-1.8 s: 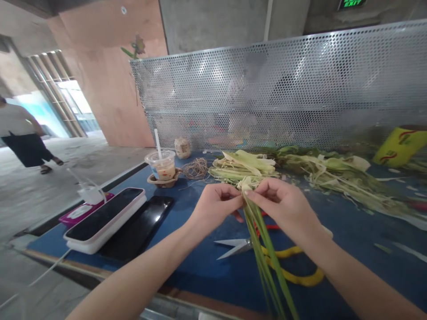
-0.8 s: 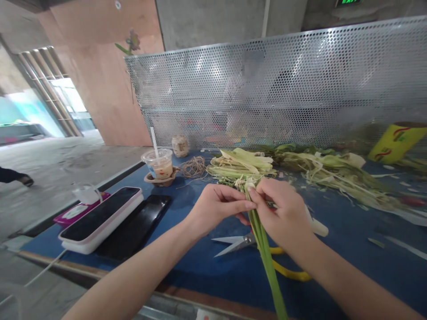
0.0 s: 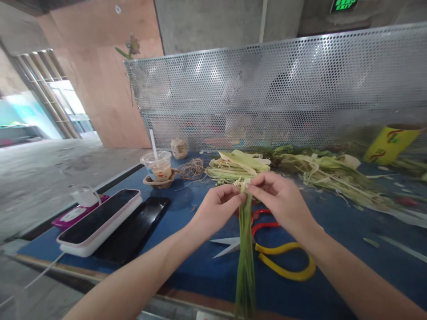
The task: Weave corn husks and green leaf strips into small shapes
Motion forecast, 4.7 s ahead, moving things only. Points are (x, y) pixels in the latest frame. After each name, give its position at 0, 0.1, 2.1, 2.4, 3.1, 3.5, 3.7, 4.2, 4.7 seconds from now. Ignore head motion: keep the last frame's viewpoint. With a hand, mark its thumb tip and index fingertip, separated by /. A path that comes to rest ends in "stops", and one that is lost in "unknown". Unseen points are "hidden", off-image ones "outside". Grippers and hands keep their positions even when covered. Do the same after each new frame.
bunch of green leaf strips: (246, 244) (236, 245) (215, 255) (237, 263) (259, 243) (296, 201) (293, 200) (283, 209) (230, 227)
red and yellow handled scissors: (263, 244) (263, 244) (341, 241) (359, 245) (406, 258) (395, 213) (382, 208) (335, 218) (290, 228)
left hand: (250, 197)/(247, 201) (252, 193)/(251, 199) (270, 210)/(265, 215) (295, 218)/(290, 222) (337, 215)/(334, 220) (341, 182)/(341, 186) (331, 182)/(331, 184) (320, 188)/(320, 193) (243, 170)/(241, 172)
right hand: (245, 188)/(248, 193) (246, 187)/(250, 192) (321, 258)/(318, 241) unknown

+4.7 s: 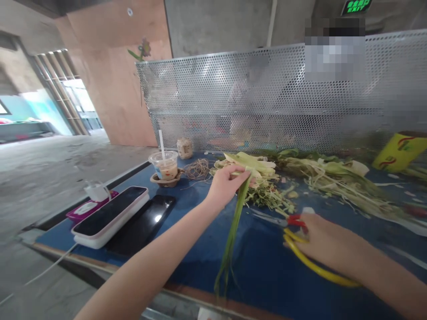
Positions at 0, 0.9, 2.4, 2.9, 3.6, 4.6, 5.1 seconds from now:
bunch of green leaf strips: (234, 228) (235, 226) (246, 249) (233, 261) (226, 259) (224, 252) (224, 252)
red and yellow handled scissors: (294, 231) (272, 245) (286, 236) (284, 233) (281, 196) (263, 196) (250, 198)
left hand: (249, 173)/(247, 174) (229, 168)/(228, 167) (225, 194)/(220, 198) (218, 210)/(219, 209) (219, 208)/(216, 207) (200, 181)/(197, 177) unknown
right hand: (286, 238)/(295, 237) (231, 205)/(226, 206) (290, 239)/(284, 231) (310, 253)/(289, 241) (275, 203)/(282, 195) (253, 199)/(254, 194) (236, 196)/(244, 206)

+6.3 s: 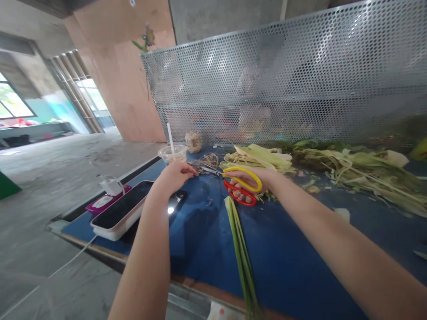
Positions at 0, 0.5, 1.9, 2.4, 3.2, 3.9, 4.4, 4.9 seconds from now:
red and yellow handled scissors: (234, 180) (232, 175) (257, 198) (255, 198) (265, 191) (306, 237) (309, 246) (309, 246)
short piece of twine: (199, 172) (192, 173) (204, 170) (205, 170) (200, 186) (196, 209) stops
left hand: (190, 176)/(195, 177) (186, 177)/(190, 177) (210, 176)/(203, 160) (210, 179)/(203, 161) (202, 185)/(196, 169) (202, 193)/(202, 184) (221, 202)/(231, 193) (224, 202)/(228, 202)
right hand: (221, 177)/(232, 188) (220, 171)/(234, 182) (247, 197)/(253, 207) (243, 197)/(250, 207) (253, 189)/(264, 204) (307, 245)/(314, 239) (235, 227)/(251, 231) (235, 224)/(238, 226)

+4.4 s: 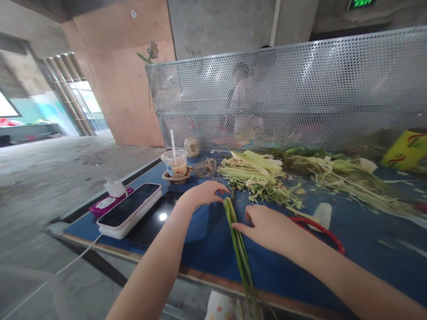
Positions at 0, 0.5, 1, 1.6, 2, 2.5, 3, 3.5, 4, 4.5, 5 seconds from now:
bunch of green leaf strips: (238, 244) (243, 243) (252, 224) (252, 208) (250, 209) (240, 191) (245, 181) (244, 186) (240, 182) (240, 178) (243, 171)
short piece of twine: (199, 207) (199, 207) (199, 207) (199, 207) (199, 207) (199, 207) (199, 207) (199, 207) (240, 199) (239, 198) (243, 196)
left hand: (220, 202)/(228, 195) (222, 202)/(226, 203) (222, 184)/(223, 184) (221, 171)/(223, 175) (219, 167)/(220, 168) (196, 155)/(198, 157) (199, 174)/(198, 172) (200, 202)/(203, 189) (242, 198)/(237, 182) (246, 192)/(233, 189) (255, 185)/(255, 181)
right hand: (233, 223)/(247, 227) (232, 222)/(235, 224) (234, 206)/(235, 211) (236, 193)/(234, 201) (236, 196)/(232, 202) (246, 201)/(241, 211) (247, 192)/(253, 201) (242, 196)/(247, 204) (244, 184)/(243, 201) (244, 186)/(248, 198) (253, 184)/(252, 193)

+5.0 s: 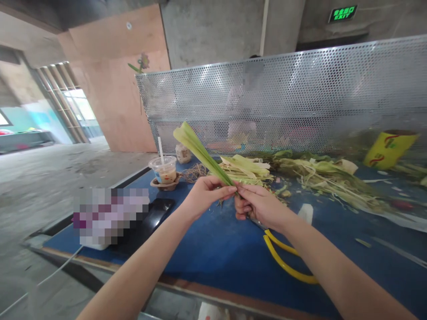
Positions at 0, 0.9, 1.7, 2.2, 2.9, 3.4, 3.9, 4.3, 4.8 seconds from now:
bunch of green leaf strips: (223, 177) (216, 181) (219, 188) (213, 185) (210, 183) (207, 184) (203, 181) (216, 185) (241, 188)
short piece of twine: (222, 202) (224, 204) (230, 209) (228, 208) (226, 206) (229, 200) (224, 197) (238, 191) (244, 185)
left hand: (234, 191)/(236, 187) (234, 196)/(234, 202) (237, 207)/(242, 205) (236, 199)/(238, 197) (234, 193)/(236, 187) (236, 193)/(238, 187) (227, 188)/(229, 183) (235, 210)/(235, 196) (240, 193)/(247, 169)
right hand: (232, 190)/(232, 199) (232, 205)/(227, 208) (232, 222)/(230, 223) (228, 215)/(224, 214) (223, 213)/(219, 207) (224, 202)/(219, 201) (229, 192)/(224, 198) (238, 187)/(238, 201) (246, 185)/(244, 196)

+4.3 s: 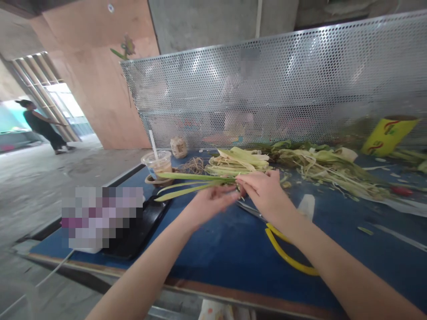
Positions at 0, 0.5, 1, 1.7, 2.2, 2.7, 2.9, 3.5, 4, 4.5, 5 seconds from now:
bunch of green leaf strips: (213, 180) (240, 182) (240, 185) (223, 186) (197, 200) (196, 196) (229, 195) (250, 211) (249, 207) (253, 212) (251, 217)
short piece of twine: (238, 186) (243, 179) (252, 181) (241, 174) (251, 180) (248, 186) (251, 188) (255, 201) (255, 199) (257, 201) (254, 209)
left hand: (235, 207)/(234, 191) (239, 187)/(246, 162) (247, 187)/(249, 180) (236, 177)/(234, 180) (243, 190)/(245, 192) (243, 196)/(248, 198) (244, 197)/(245, 197) (248, 205)/(255, 209) (245, 203)/(255, 203) (246, 208)/(259, 213) (250, 205)/(252, 200)
right hand: (237, 182)/(237, 196) (245, 179)/(243, 190) (248, 180)/(249, 192) (247, 177)/(238, 174) (250, 177)/(245, 179) (247, 185)/(242, 183) (245, 185)/(246, 173) (247, 200)/(237, 184) (251, 205)/(246, 193) (252, 212)/(251, 201) (248, 217)/(247, 207)

